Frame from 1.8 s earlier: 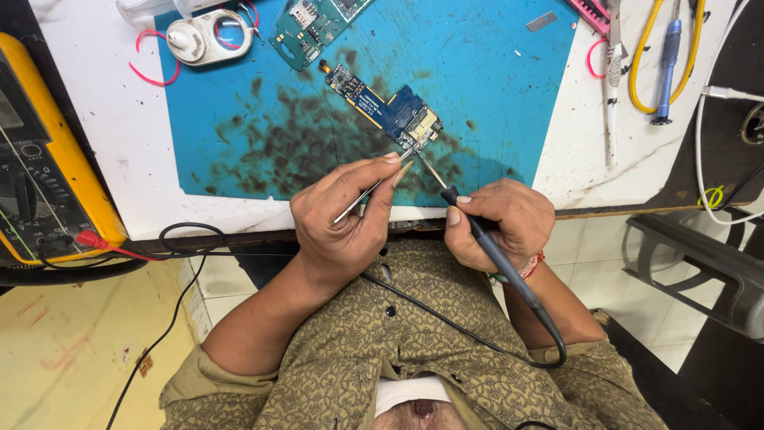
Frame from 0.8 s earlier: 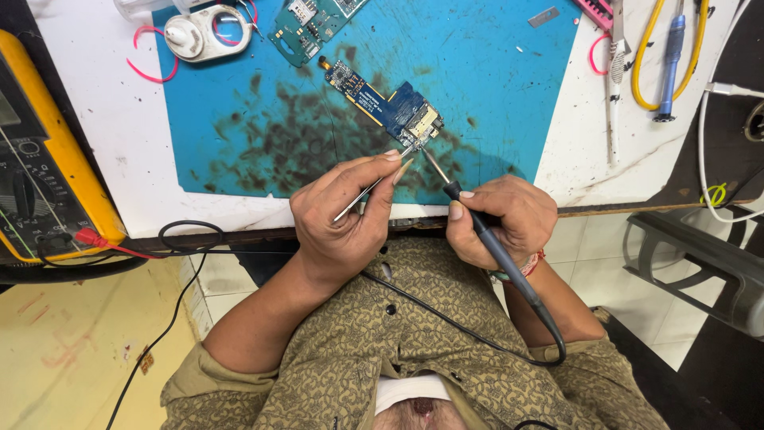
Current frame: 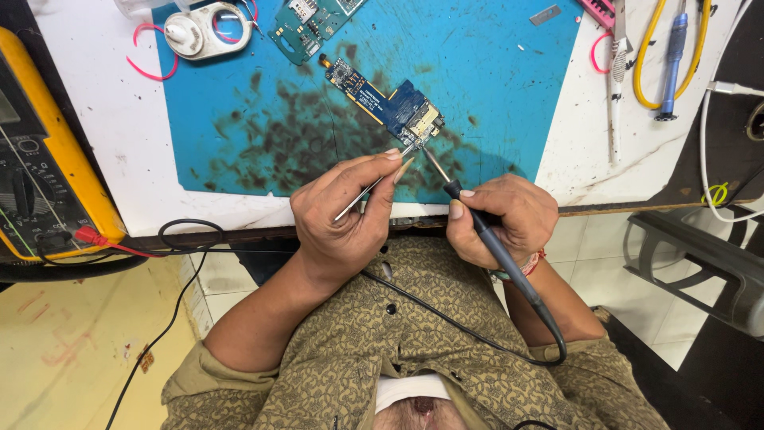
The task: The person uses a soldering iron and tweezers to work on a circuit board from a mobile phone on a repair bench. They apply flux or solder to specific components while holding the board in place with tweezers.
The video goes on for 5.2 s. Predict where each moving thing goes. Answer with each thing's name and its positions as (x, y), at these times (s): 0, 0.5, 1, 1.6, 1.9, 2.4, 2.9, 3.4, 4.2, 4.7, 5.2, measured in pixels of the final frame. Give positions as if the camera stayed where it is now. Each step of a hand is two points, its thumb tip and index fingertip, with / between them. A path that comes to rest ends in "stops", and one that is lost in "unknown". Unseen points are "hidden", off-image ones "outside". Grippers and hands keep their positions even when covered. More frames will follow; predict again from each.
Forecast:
soldering iron with dark handle: (487, 238) (502, 228) (442, 175) (415, 164) (435, 233) (417, 223) (416, 226) (416, 225) (413, 226) (425, 220) (421, 229)
metal tweezers: (371, 185) (370, 184) (232, 181) (244, 178) (245, 178) (261, 179) (261, 180) (262, 180) (261, 181) (258, 177) (259, 183)
blue phone circuit board: (389, 107) (389, 107) (380, 112) (355, 121) (367, 115) stops
left hand: (392, 172)/(391, 156) (394, 175)/(389, 157) (258, 163)/(238, 151) (277, 161)/(262, 145) (278, 160)/(269, 148) (288, 159)/(284, 148) stops
right hand: (457, 194)/(471, 195) (471, 206)/(489, 181) (392, 151)/(423, 97) (382, 136)/(381, 95) (391, 195)/(395, 170) (369, 188)/(379, 176) (368, 191)/(378, 177) (367, 190)/(377, 176) (365, 192)/(377, 178) (384, 183)/(394, 170) (375, 189)/(387, 178)

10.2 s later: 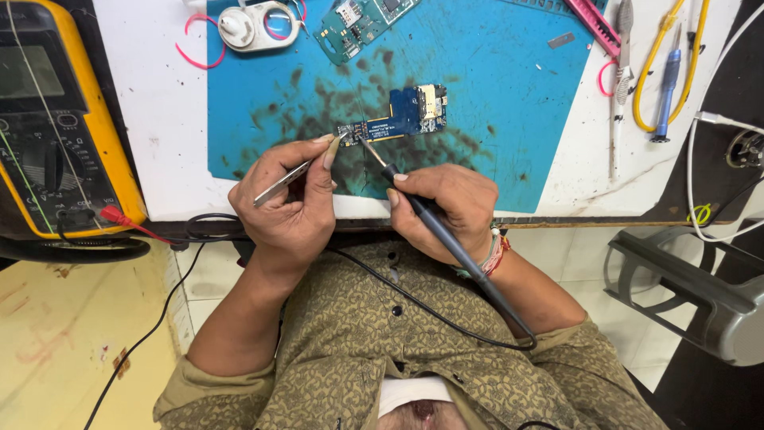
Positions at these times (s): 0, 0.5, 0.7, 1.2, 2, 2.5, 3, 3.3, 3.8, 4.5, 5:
soldering iron with dark handle: (436, 226) (434, 224) (435, 225) (435, 229) (434, 229) (435, 227) (434, 230) (442, 225) (449, 168) (472, 196) (471, 192)
metal tweezers: (296, 172) (300, 173) (301, 173) (300, 175) (299, 175) (301, 173) (303, 176) (303, 176) (298, 174) (312, 165) (314, 165)
blue phone circuit board: (398, 119) (398, 119) (398, 119) (398, 119) (398, 119) (398, 119) (398, 119) (398, 119) (402, 133) (398, 145) (398, 145)
left hand: (327, 153)/(323, 145) (330, 154)/(324, 145) (331, 154)/(325, 146) (331, 155)/(326, 145) (332, 155)/(325, 146) (332, 155)/(326, 145) (334, 155)/(328, 147) (332, 156)/(326, 145) (327, 158)/(319, 145) (339, 149)/(334, 132) (339, 149)/(335, 134)
right hand: (393, 193)/(405, 182) (393, 191)/(405, 179) (392, 192)/(404, 181) (393, 193)/(407, 183) (391, 195)/(404, 184) (393, 196)/(405, 184) (393, 197)/(403, 184) (399, 195)/(410, 175) (413, 146)/(426, 91) (425, 167)/(435, 152) (421, 163)/(428, 151)

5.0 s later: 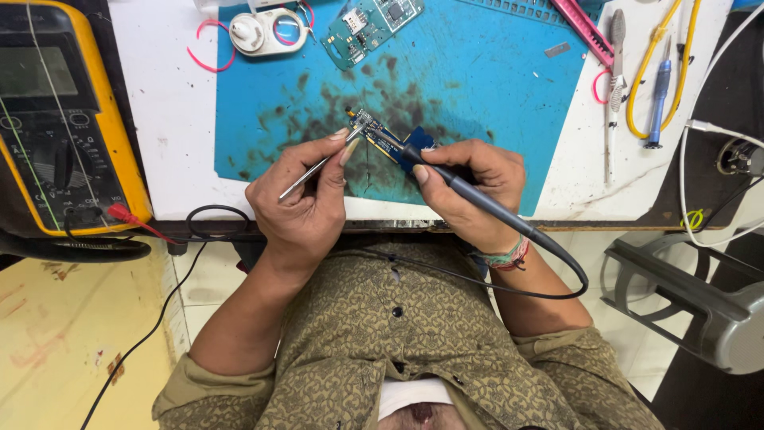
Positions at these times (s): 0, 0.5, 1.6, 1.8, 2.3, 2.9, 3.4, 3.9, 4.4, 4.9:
soldering iron with dark handle: (472, 195) (475, 189) (476, 191) (476, 190) (471, 195) (438, 221) (433, 226) (434, 225) (447, 221) (446, 219)
right hand: (422, 165)/(429, 153) (422, 165)/(428, 152) (425, 163)/(432, 152) (423, 166)/(429, 155) (419, 167)/(425, 155) (403, 195)/(411, 182) (397, 193)/(404, 183) (400, 193)/(407, 181) (404, 188)/(414, 173) (403, 188)/(413, 173)

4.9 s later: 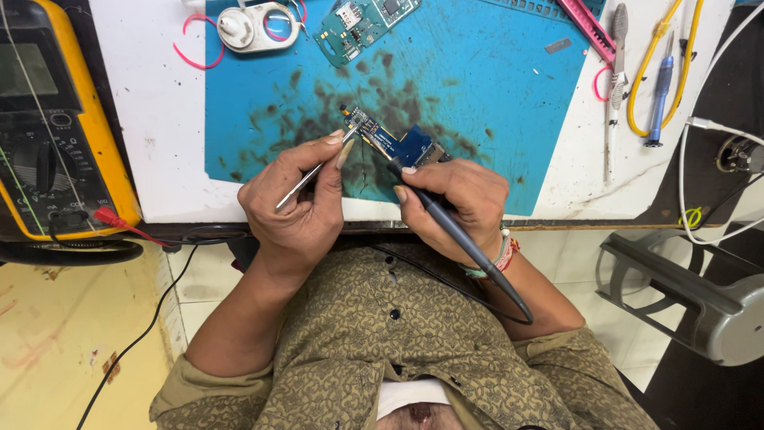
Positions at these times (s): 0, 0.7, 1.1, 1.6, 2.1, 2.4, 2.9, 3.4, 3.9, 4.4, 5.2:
soldering iron with dark handle: (444, 220) (446, 217) (443, 218) (442, 218) (440, 217) (440, 217) (440, 218) (440, 218) (440, 218) (438, 220) (464, 213)
right hand: (401, 188)/(411, 173) (403, 186)/(415, 173) (401, 187)/(412, 174) (404, 187)/(415, 176) (403, 186)/(414, 175) (403, 186)/(414, 175) (403, 186)/(412, 174) (403, 186)/(414, 175) (404, 186)/(414, 174) (401, 189)/(412, 176) (420, 181)/(434, 157)

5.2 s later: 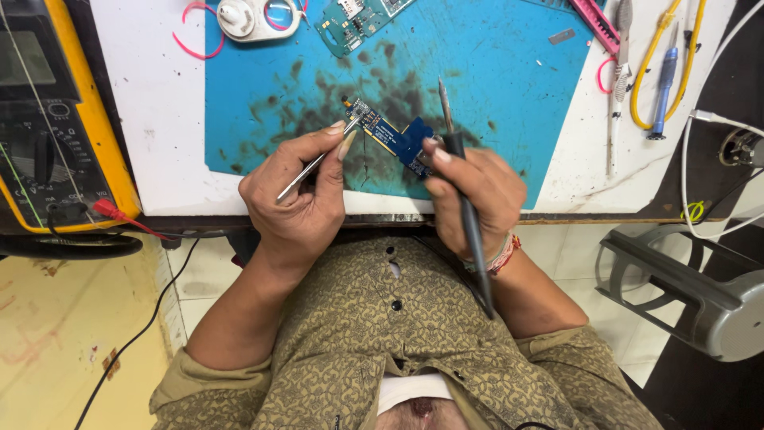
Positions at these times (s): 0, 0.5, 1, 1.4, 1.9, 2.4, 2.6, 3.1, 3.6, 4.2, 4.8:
soldering iron with dark handle: (467, 205) (455, 184) (462, 167) (491, 169) (454, 179) (425, 166) (422, 163) (426, 161) (450, 175) (449, 227) (444, 226)
metal tweezers: (316, 161) (312, 168) (302, 162) (296, 140) (287, 126) (292, 89) (295, 90) (297, 92) (285, 104) (323, 167) (323, 170)
blue phone circuit board: (400, 141) (411, 132) (418, 127) stops
left hand: (338, 144)/(334, 130) (337, 156)/(324, 142) (333, 151)/(323, 132) (327, 130)/(320, 105) (319, 113)/(317, 98) (323, 69)/(322, 57) (324, 70)/(323, 58) (328, 73)/(327, 60) (324, 92)/(318, 76) (350, 151)/(346, 138) (351, 151)/(346, 140)
right hand: (422, 173)/(437, 149) (422, 157)/(433, 124) (434, 142)/(442, 109) (457, 149)/(488, 103) (415, 148)/(425, 127) (388, 131)/(400, 110) (387, 130)/(398, 109) (387, 128)/(402, 105) (417, 146)/(432, 122) (411, 192)/(425, 184) (407, 193)/(420, 185)

